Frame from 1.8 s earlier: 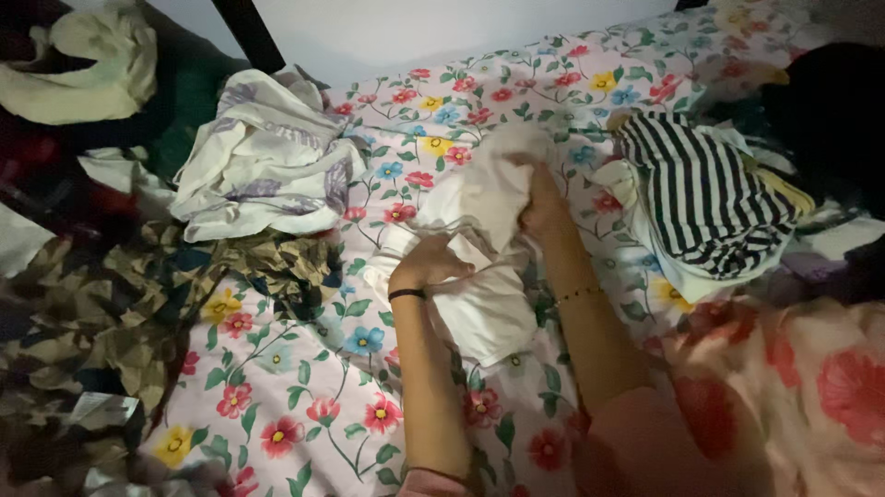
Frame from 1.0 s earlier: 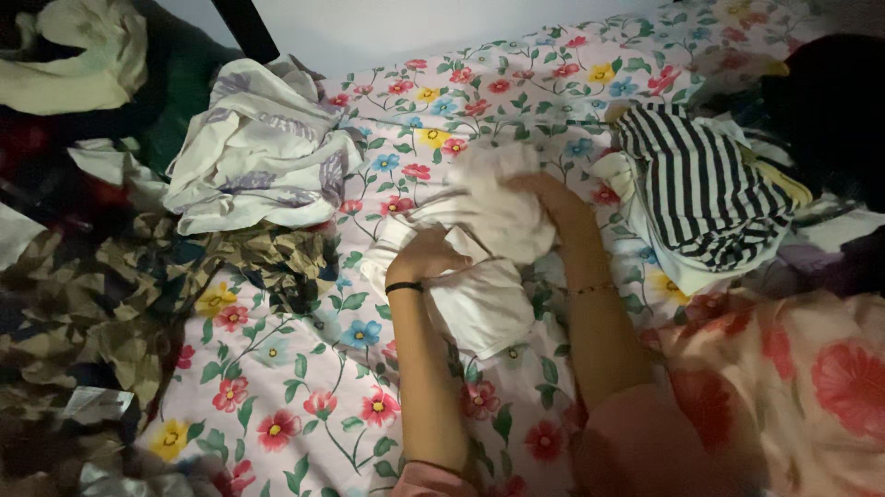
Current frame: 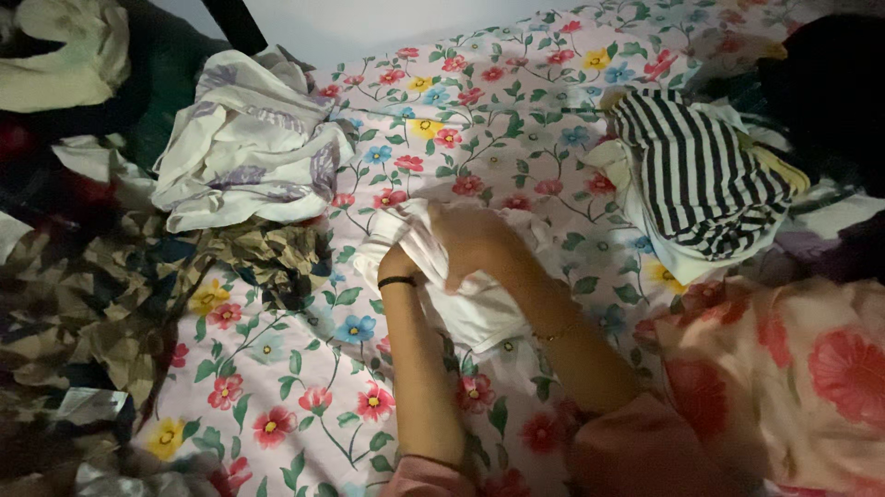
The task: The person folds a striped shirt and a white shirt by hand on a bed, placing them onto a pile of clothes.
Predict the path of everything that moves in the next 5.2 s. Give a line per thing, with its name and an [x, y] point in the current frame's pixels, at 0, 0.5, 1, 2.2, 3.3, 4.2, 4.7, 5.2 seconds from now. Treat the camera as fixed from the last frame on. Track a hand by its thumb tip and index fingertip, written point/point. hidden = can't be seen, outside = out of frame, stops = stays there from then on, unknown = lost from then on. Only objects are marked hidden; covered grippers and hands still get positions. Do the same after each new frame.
white shirt: [454, 276] [449, 286] [470, 263] [482, 228] [469, 227] [468, 187] [466, 183] [467, 205]
left hand: [441, 240]/[435, 230] [440, 237]/[443, 233] [463, 257]/[447, 241] [458, 243]/[425, 218] [426, 181]/[420, 194] [504, 249]/[474, 192] [499, 256]/[476, 203] [442, 212]/[420, 201]
right hand: [454, 286]/[444, 224] [455, 269]/[453, 250] [444, 184]/[465, 116] [487, 162]/[486, 150] [491, 198]/[482, 180] [507, 229]/[502, 230] [491, 203]/[474, 182] [524, 252]/[464, 203]

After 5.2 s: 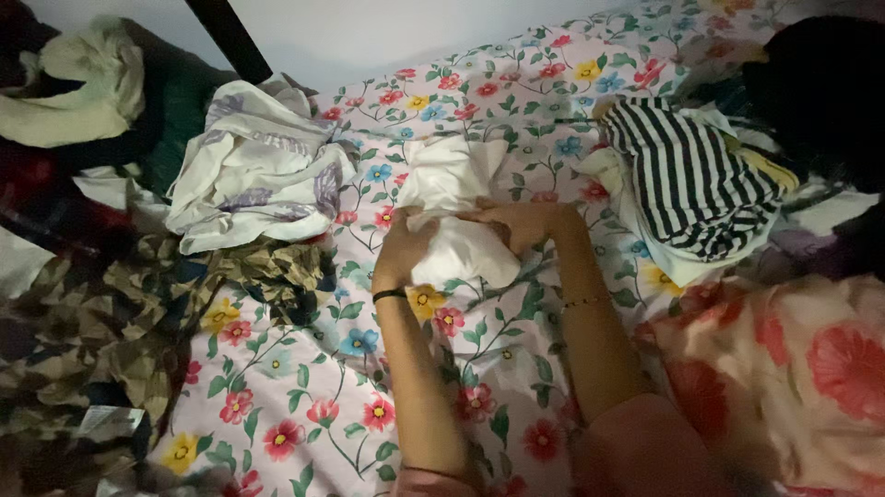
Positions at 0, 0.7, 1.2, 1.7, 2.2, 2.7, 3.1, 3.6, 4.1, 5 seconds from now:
white shirt: [459, 214] [458, 237] [467, 237] [470, 228] [458, 234] [469, 238] [468, 235] [446, 227] [449, 205] [481, 228]
left hand: [435, 222]/[415, 213] [453, 253]/[440, 255] [415, 207]/[407, 218] [432, 209]/[418, 213] [432, 249]/[421, 241] [451, 237]/[438, 216] [435, 213]/[425, 226] [419, 201]/[391, 203] [436, 205]/[412, 190] [421, 220]/[402, 240]
right hand: [516, 258]/[455, 212] [459, 199]/[472, 177] [472, 183]/[490, 163] [493, 166]/[516, 139] [423, 150]/[424, 136] [436, 196]/[425, 182] [471, 218]/[510, 188] [472, 194]/[463, 187] [480, 215]/[474, 144] [515, 189]/[545, 184]

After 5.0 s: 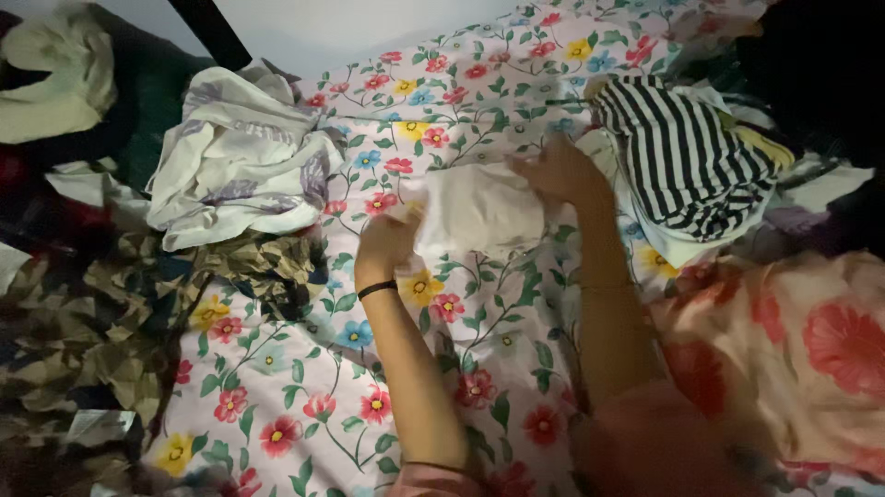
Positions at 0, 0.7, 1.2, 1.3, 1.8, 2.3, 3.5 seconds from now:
white shirt: [477, 211] [477, 215] [478, 217] [473, 219] [483, 226] [477, 193] [694, 134]
left hand: [415, 205]/[396, 227] [434, 190]/[424, 165] [436, 182]/[408, 174] [458, 186]/[449, 167] [448, 199]/[418, 206] [415, 201]/[418, 198] [703, 140]/[656, 95]
right hand: [511, 170]/[541, 164] [486, 160]/[492, 147] [519, 175]/[537, 160] [489, 188]/[497, 169] [492, 199]/[543, 184] [502, 207]/[509, 175] [687, 112]/[687, 85]

